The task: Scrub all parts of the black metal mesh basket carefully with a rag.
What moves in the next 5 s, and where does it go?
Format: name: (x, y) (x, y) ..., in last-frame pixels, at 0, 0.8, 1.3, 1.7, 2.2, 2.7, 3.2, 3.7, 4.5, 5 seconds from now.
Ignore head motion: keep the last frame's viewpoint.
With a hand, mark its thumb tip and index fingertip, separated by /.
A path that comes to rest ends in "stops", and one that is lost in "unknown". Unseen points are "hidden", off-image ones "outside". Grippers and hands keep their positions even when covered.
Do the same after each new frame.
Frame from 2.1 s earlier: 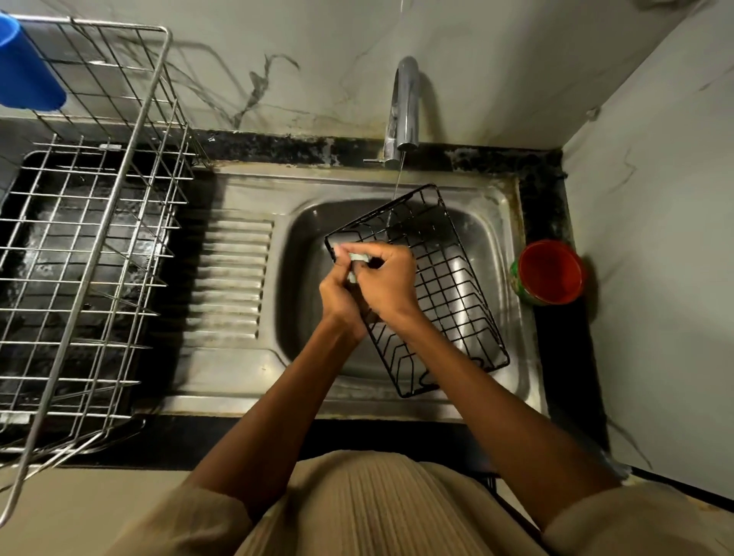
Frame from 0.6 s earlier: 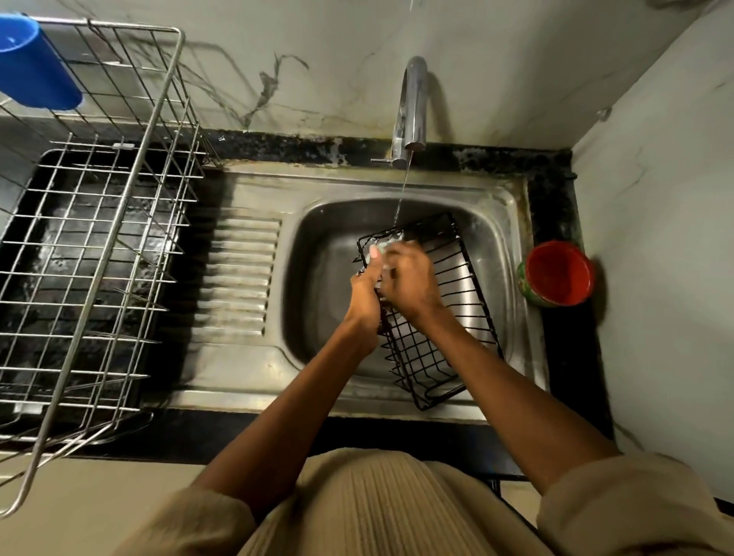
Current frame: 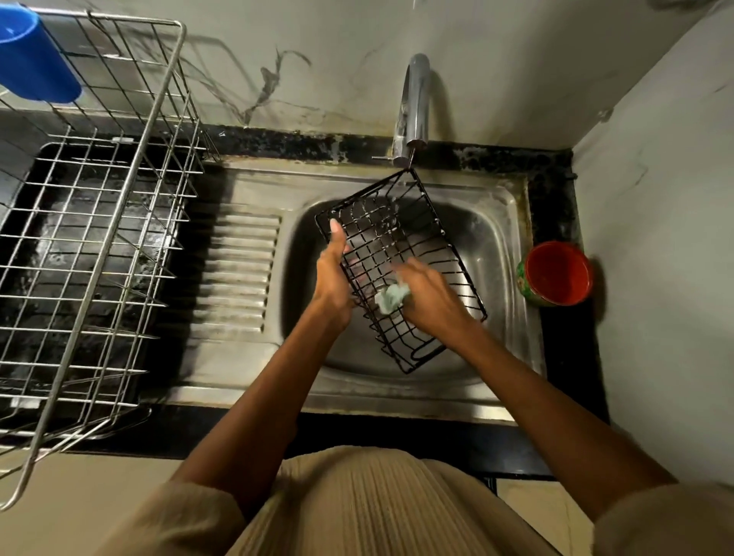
black wire mesh basket: (399, 266) (407, 275) (387, 249) (387, 250) (374, 255) (370, 259) (376, 263) (373, 263) (398, 303) (408, 289)
small pale green rag: (392, 297) (375, 288) (385, 305) (376, 323) (374, 345) (392, 317) (376, 284) (359, 331) (432, 276) (424, 228)
left hand: (341, 226)/(379, 252) (344, 220)/(376, 250) (311, 215)/(348, 225) (310, 214)/(340, 226) (293, 223)/(327, 234) (302, 211)/(325, 227) (298, 227)/(328, 241) (309, 217)/(342, 237) (355, 257)/(357, 287) (400, 245)/(402, 272)
right hand: (403, 302)/(387, 272) (373, 292)/(368, 283) (396, 313)/(393, 296) (381, 325)/(390, 306) (393, 343)/(376, 332) (400, 315)/(393, 302) (383, 285)/(376, 277) (370, 324)/(356, 318) (411, 269)/(439, 294) (417, 201)/(430, 232)

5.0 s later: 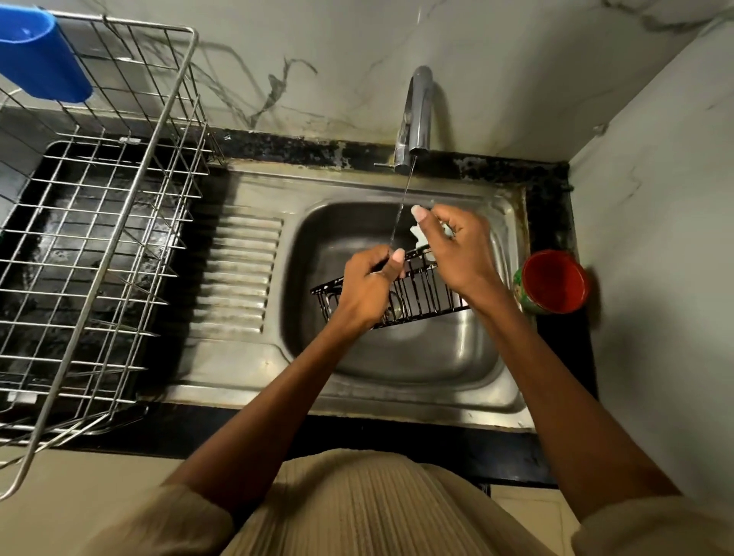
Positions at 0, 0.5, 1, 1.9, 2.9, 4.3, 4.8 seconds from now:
black wire mesh basket: (407, 292) (398, 302) (393, 315) (398, 315) (395, 311) (404, 314) (408, 287)
small pale green rag: (424, 233) (403, 233) (392, 261) (407, 298) (402, 294) hidden (437, 251)
left hand: (400, 249)/(401, 276) (362, 265)/(370, 285) (359, 284)/(373, 294) (384, 306)/(396, 304) (386, 301)/(395, 312) (375, 306)/(393, 309) (359, 291)/(381, 294)
right hand: (418, 207)/(429, 237) (433, 283)/(403, 237) (401, 271)/(385, 267) (415, 281)/(410, 261) (409, 293)/(401, 272) (388, 266)/(379, 265) (433, 232)/(421, 235)

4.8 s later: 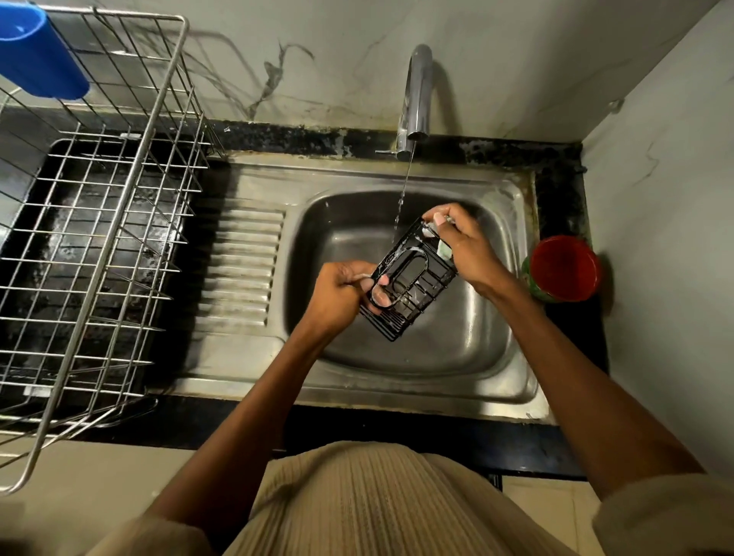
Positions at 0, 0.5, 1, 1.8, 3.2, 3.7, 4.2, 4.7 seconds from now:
black wire mesh basket: (411, 279) (406, 298) (410, 311) (399, 301) (411, 301) (413, 292) (381, 259) (383, 247)
small pale green rag: (440, 241) (423, 247) (404, 253) (427, 257) (397, 254) (395, 218) (380, 236) (377, 264)
left hand: (361, 283)/(383, 285) (395, 281)/(410, 310) (391, 272)/(416, 270) (383, 280)/(414, 268) (401, 330)/(427, 295) (388, 343)/(417, 298) (393, 343)/(401, 284) (392, 346)/(403, 284)
right hand: (436, 221)/(424, 224) (422, 255)/(421, 274) (430, 264)/(412, 243) (446, 258)/(431, 236) (412, 255)/(386, 242) (411, 228)/(388, 212) (397, 280)/(377, 259) (386, 275)/(380, 248)

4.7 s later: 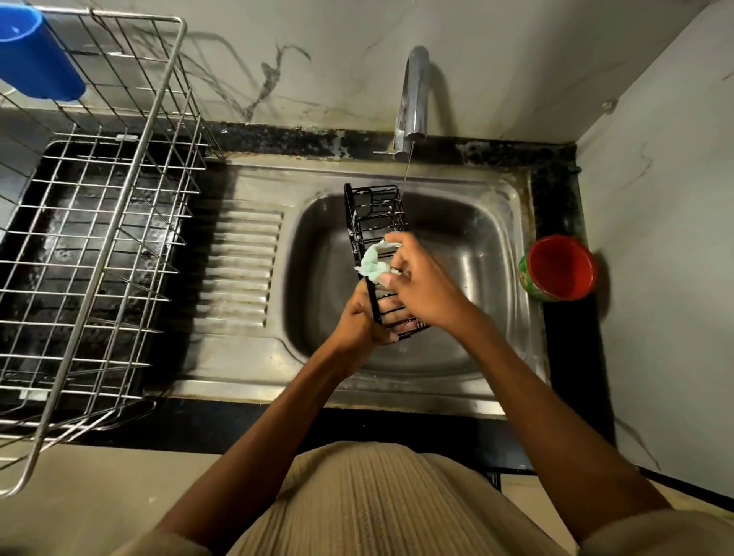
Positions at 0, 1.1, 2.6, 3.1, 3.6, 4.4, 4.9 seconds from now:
black wire mesh basket: (381, 246) (392, 269) (388, 282) (390, 280) (379, 292) (376, 275) (392, 306)
small pale green rag: (375, 263) hidden (396, 258) (418, 261) (417, 294) (377, 288) (385, 258)
left hand: (391, 345)/(402, 283) (378, 290)/(378, 265) (362, 257)/(378, 254) (358, 261)/(385, 246) (367, 259)/(376, 253) (384, 302)/(396, 286) (395, 345)/(407, 330)
right hand: (385, 274)/(378, 247) (429, 239)/(418, 252) (391, 275)/(384, 240) (423, 264)/(422, 243) (432, 291)/(424, 276) (379, 298)/(371, 276) (388, 259)/(378, 248)

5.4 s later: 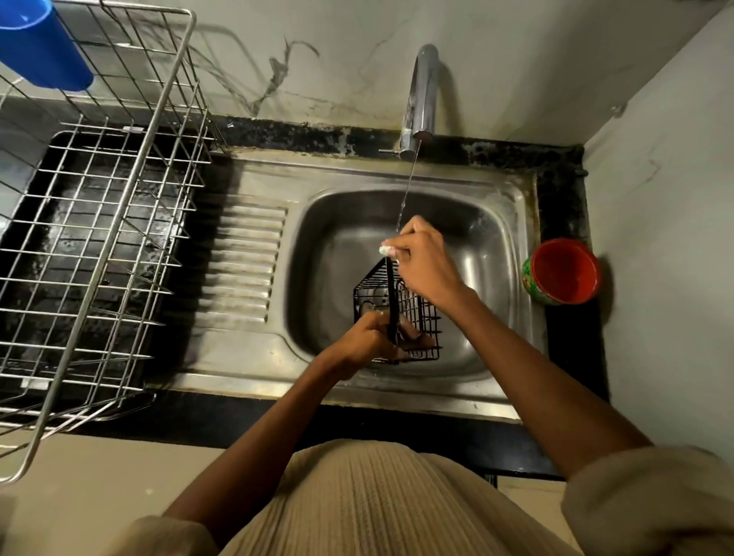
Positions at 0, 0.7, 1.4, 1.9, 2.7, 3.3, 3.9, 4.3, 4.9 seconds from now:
black wire mesh basket: (396, 307) (398, 324) (395, 325) (387, 309) (372, 292) (371, 289) (382, 286) (368, 280) (379, 293)
small pale green rag: (389, 251) (420, 268) (405, 281) (428, 301) (410, 295) (412, 289) (437, 284) (366, 276) (397, 275)
left hand: (397, 355)/(416, 338) (379, 276)/(391, 274) (369, 279)/(385, 273) (349, 272)/(376, 268) (339, 260)/(379, 259) (336, 264)/(371, 255) (365, 269)/(384, 259) (393, 306)/(409, 306) (401, 324)/(418, 300)
right hand: (396, 250)/(381, 243) (425, 268)/(414, 255) (416, 287)/(401, 267) (434, 309)/(429, 290) (421, 312)/(410, 289) (416, 311)/(412, 283) (443, 294)/(446, 275) (377, 283)/(364, 270) (410, 277)/(399, 261)

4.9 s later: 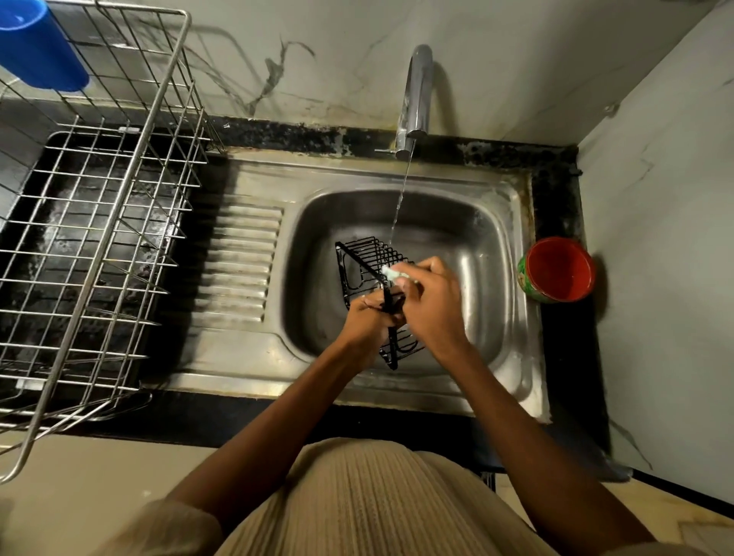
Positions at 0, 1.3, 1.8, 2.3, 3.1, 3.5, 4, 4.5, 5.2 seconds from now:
black wire mesh basket: (376, 292) (370, 285) (382, 279) (394, 293) (370, 277) (387, 285) (392, 291) (389, 288) (385, 284)
small pale green rag: (393, 274) (392, 288) (400, 243) (364, 230) (375, 290) (376, 225) (386, 202) (418, 205) (423, 210)
left hand: (398, 323)/(415, 299) (380, 333)/(393, 305) (388, 348)/(404, 313) (389, 345)/(404, 325) (327, 299)/(325, 306) (337, 306)/(333, 309) (338, 310)/(335, 308) (333, 313)/(328, 307) (334, 307)/(326, 306)
right hand: (406, 276)/(396, 260) (400, 282)/(387, 272) (415, 249)/(402, 236) (374, 228)/(361, 222) (388, 297)/(371, 277) (386, 226)/(372, 212) (396, 206)/(381, 191) (435, 217)/(417, 199) (441, 218)/(423, 188)

